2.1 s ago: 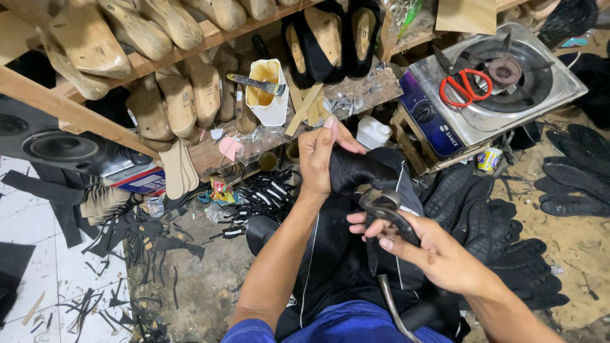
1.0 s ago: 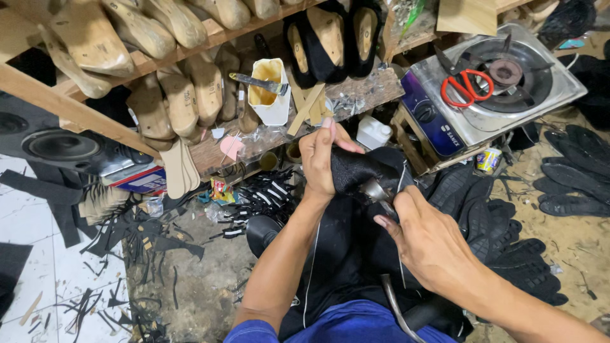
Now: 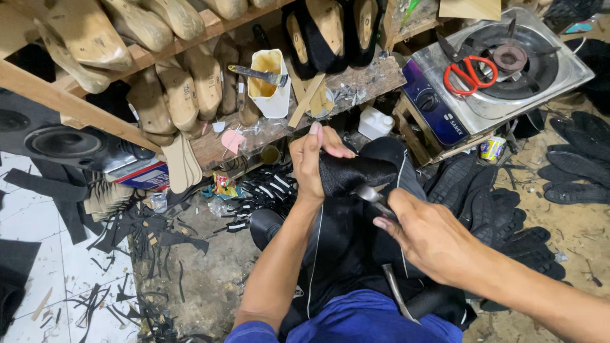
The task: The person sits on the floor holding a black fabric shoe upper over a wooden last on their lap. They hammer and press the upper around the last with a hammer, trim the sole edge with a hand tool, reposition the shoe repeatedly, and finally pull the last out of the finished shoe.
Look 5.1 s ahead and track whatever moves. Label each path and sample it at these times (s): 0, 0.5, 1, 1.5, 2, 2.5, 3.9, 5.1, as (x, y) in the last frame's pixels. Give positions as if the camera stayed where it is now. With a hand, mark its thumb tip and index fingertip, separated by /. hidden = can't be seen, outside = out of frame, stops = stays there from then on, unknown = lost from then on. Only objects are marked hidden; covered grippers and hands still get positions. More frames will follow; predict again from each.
black shoe on wooden last: (355, 173) (351, 175) (353, 176) (350, 179) (344, 181) (344, 182) (379, 177) (373, 175)
metal pincers: (376, 202) (367, 205) (365, 206) (370, 207) (362, 211) (355, 213) (350, 300) (350, 300)
cobbler's hammer with black handle: (408, 303) (408, 303) (408, 303) (408, 303) (408, 303) (408, 303) (549, 192) (426, 204)
left hand: (314, 127)/(336, 155) (307, 130)/(331, 159) (309, 134)/(331, 161) (305, 139)/(324, 165) (296, 147)/(313, 170) (293, 147)/(313, 170) (313, 142)/(327, 156) (313, 143)/(326, 156)
right hand: (381, 225)/(396, 210) (388, 230)/(388, 214) (375, 232)/(390, 218) (372, 235)/(388, 219) (366, 234)/(373, 221) (363, 236)/(377, 225) (502, 234)/(507, 209) (373, 201)/(376, 191)

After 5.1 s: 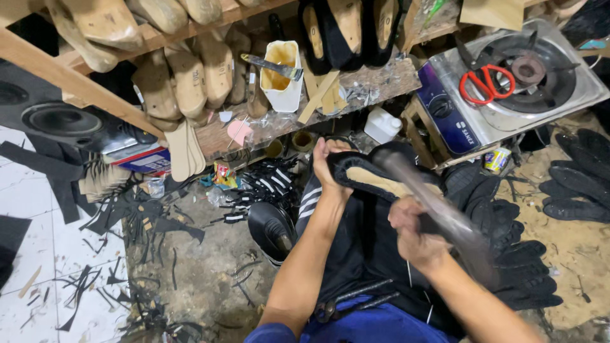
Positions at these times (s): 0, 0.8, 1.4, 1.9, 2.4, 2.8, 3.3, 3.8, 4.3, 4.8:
black shoe on wooden last: (379, 178) (379, 177) (383, 180) (380, 172) (387, 182) (382, 180) (384, 182) (382, 179) (362, 180) (372, 200)
cobbler's hammer with black handle: (438, 214) (408, 190) (443, 230) (410, 192) (403, 236) (358, 251) (403, 233) (399, 220) (477, 238) (532, 296)
left hand: (320, 140)/(333, 155) (319, 138)/(333, 155) (320, 139)/(334, 154) (319, 117)/(336, 136) (356, 199)/(351, 165) (354, 203)/(348, 170) (352, 203)/(348, 171) (352, 201)/(347, 168) (364, 210)/(378, 168) (386, 233)/(366, 170)
right hand: (382, 206)/(386, 196) (379, 193)/(388, 197) (417, 228)/(420, 217) (389, 208)/(390, 207) (387, 238)/(403, 221) (365, 253)/(372, 232) (381, 233)/(390, 224) (382, 232)/(388, 227) (442, 242)/(441, 244) (501, 314)/(493, 294)

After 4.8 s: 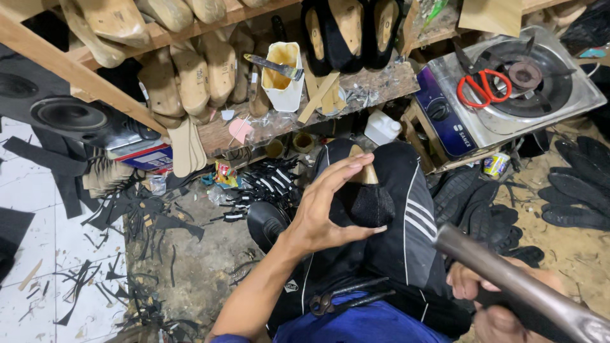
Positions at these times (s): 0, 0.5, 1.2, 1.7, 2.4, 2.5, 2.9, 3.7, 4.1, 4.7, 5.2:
black shoe on wooden last: (366, 195) (351, 190) (308, 183) (309, 216) (317, 181) (315, 180) (330, 178) (322, 150) (318, 148) (319, 145) (362, 219)
metal pincers: (348, 297) (348, 297) (348, 297) (348, 297) (348, 297) (348, 297) (348, 297) (328, 302) (357, 262) (344, 287) (346, 295)
cobbler's hammer with black handle: (519, 291) (450, 200) (389, 195) (411, 299) (405, 293) stops
left hand: (380, 229)/(361, 165) (356, 224)/(343, 174) (261, 179)/(282, 182) (289, 219)/(299, 211) (285, 177)/(336, 165) (272, 173)/(335, 165) (277, 170)/(312, 149) (330, 141)/(322, 128) (324, 134)/(319, 130) (331, 143)/(319, 128) (326, 186)/(351, 163)
right hand: (490, 309)/(483, 289) (428, 222)/(427, 228) (378, 220)/(378, 226) (417, 281)/(420, 272) unknown

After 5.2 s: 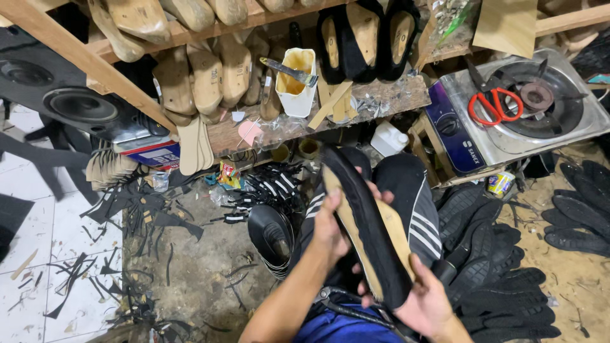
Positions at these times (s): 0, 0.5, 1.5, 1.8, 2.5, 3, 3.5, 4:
black shoe on wooden last: (368, 229) (331, 225) (320, 261) (321, 259) (329, 264) (336, 260) stops
metal pincers: (348, 305) (341, 299) (512, 178) (508, 159) stops
left hand: (335, 193)/(360, 172) (296, 192)/(316, 186) (314, 222)/(313, 203) (318, 208)/(316, 197) (322, 203)/(321, 201) (322, 202)/(324, 188) (276, 195)/(272, 189) (266, 187)/(262, 183)
right hand: (411, 261)/(370, 256) (349, 309)/(364, 263) (500, 170)/(502, 165) (494, 161)/(513, 147) (413, 315)/(408, 298) (377, 255)/(373, 247) (377, 225)/(373, 219) (373, 226)/(371, 220)

